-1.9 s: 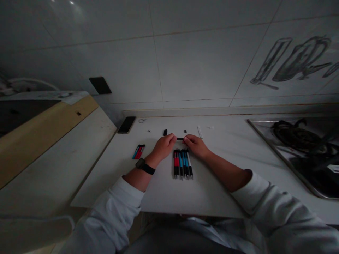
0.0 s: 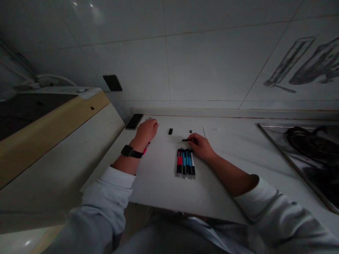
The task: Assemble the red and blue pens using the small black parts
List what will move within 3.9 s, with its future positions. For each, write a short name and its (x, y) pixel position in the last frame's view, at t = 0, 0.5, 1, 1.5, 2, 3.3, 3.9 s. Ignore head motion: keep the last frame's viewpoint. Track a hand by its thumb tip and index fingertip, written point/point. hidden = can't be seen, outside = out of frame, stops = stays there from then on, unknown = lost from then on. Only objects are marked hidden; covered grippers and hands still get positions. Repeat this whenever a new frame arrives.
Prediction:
black pen grip tube: (186, 140) (186, 141) (186, 141) (186, 139) (187, 140) (172, 130) hidden
left hand: (157, 125)/(157, 127) (158, 130)/(159, 131) (157, 130)/(158, 130) (162, 131)/(166, 127) (183, 143)/(192, 138) (173, 135)/(175, 129) (183, 129)/(185, 123)
right hand: (189, 142)/(188, 141) (188, 143)/(187, 141) (188, 143)/(187, 142) (188, 141)/(188, 139) (189, 142)/(189, 135) (188, 138)/(187, 133) (191, 139)/(189, 136)

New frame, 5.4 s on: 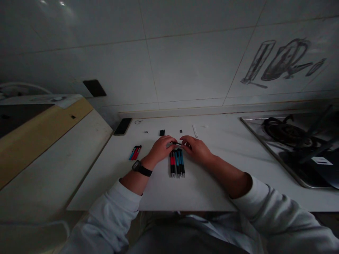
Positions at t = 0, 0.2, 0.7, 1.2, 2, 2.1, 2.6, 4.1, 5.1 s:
white pen barrel with black clip: (177, 144) (177, 138) (177, 139) (176, 139) (175, 139) (175, 139) (175, 141) (168, 138) (142, 151)
left hand: (175, 145)/(177, 143) (171, 140)/(172, 138) (172, 140)/(173, 138) (171, 140)/(173, 140) (171, 140)/(172, 138) (171, 140)/(172, 138) (172, 142)/(173, 140) (166, 138)/(167, 136) (145, 145)/(147, 144)
right hand: (183, 146)/(180, 140) (186, 141)/(184, 139) (187, 140)/(184, 142) (186, 140)/(185, 139) (186, 142)/(185, 142) (187, 142)/(185, 141) (186, 144)/(185, 142) (188, 142)/(187, 143) (188, 143)/(188, 144)

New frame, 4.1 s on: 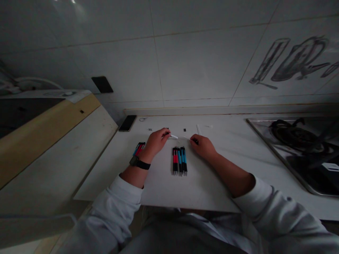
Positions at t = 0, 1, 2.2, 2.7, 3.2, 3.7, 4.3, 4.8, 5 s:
white pen barrel with black clip: (172, 136) (145, 148) hidden (143, 148) stops
black pen grip tube: (194, 141) (195, 141) (189, 143) (182, 141) (177, 141) (174, 141) stops
thin white ink refill: hidden hidden (186, 135) (192, 137) (193, 136) (204, 130) (201, 131) stops
left hand: (170, 136)/(171, 134) (149, 142)/(150, 141) (165, 136)/(166, 134) (185, 144)/(185, 141) (182, 142)/(183, 142) (178, 141)/(178, 142) stops
right hand: (192, 142)/(190, 142) (191, 142)/(191, 143) (187, 138)/(188, 140) (188, 138)/(189, 139) (190, 137)/(191, 137) (204, 130)/(203, 125) (204, 131)/(202, 129) stops

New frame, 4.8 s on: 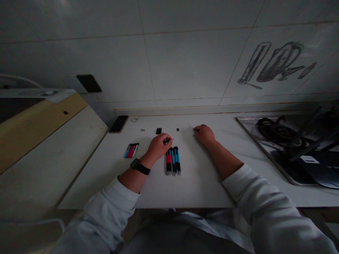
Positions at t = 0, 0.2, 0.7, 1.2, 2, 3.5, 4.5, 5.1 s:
black pen grip tube: (167, 141) (167, 141) (167, 141) (166, 138) (164, 136) (164, 137) (161, 136) (160, 135)
left hand: (171, 141)/(171, 142) (171, 142)/(172, 142) (171, 142)/(172, 142) (170, 138)/(171, 138) (168, 136)/(169, 136) (168, 136)/(169, 136) (166, 135)/(167, 134) (165, 134)/(166, 134)
right hand: (196, 131)/(194, 130) (196, 131)/(194, 129) (196, 130)/(194, 128) (172, 136)/(173, 138) (182, 128)/(182, 128) (181, 129)/(179, 129) (177, 131)/(176, 131) (176, 133)/(175, 133)

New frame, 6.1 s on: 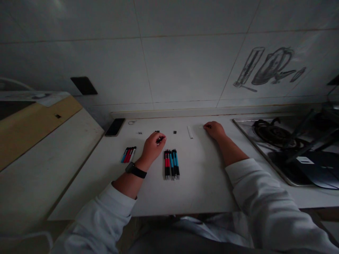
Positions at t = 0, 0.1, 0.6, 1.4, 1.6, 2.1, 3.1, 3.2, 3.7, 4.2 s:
black pen grip tube: (160, 140) (160, 140) (160, 140) (163, 141) (166, 143) (173, 139) (171, 141) (172, 141) (174, 140) (172, 142)
left hand: (164, 139)/(165, 138) (164, 139)/(165, 139) (165, 139)/(165, 139) (168, 142)/(168, 140) (170, 145)/(171, 140) (168, 140)/(168, 143) (167, 140)/(164, 146) (167, 140)/(164, 146) (155, 132)/(156, 139) (140, 136)/(142, 137)
right hand: (205, 128)/(204, 127) (205, 128)/(204, 128) (204, 128)/(203, 128) (187, 130)/(186, 132) (172, 144)/(172, 147) (177, 137)/(178, 144) (175, 141)/(175, 144) (174, 143)/(174, 141) (176, 142)/(175, 140) (174, 144)/(173, 142)

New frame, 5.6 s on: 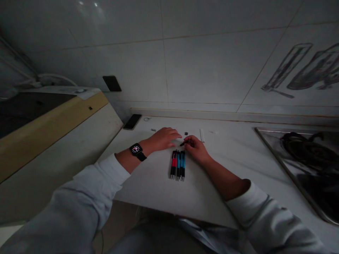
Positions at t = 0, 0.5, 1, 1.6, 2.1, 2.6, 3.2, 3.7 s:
black pen grip tube: (183, 144) (178, 137) (171, 133) stops
blue pen with black grip: (183, 165) (183, 165) (183, 165) (183, 165) (183, 165) (188, 166) (186, 149) (183, 142)
left hand: (175, 145)/(181, 139) (177, 143)/(181, 135) (171, 137)/(173, 131) (171, 135)/(178, 131) (175, 141)/(182, 136) (173, 143)/(179, 142) (178, 145)/(181, 142) (174, 141)/(174, 138)
right hand: (185, 145)/(185, 141) (185, 144)/(186, 135) (185, 145)/(185, 137) (186, 144)/(185, 139) (185, 154)/(183, 149) (188, 154)/(187, 150) (190, 152)/(188, 144) (189, 146)/(188, 143)

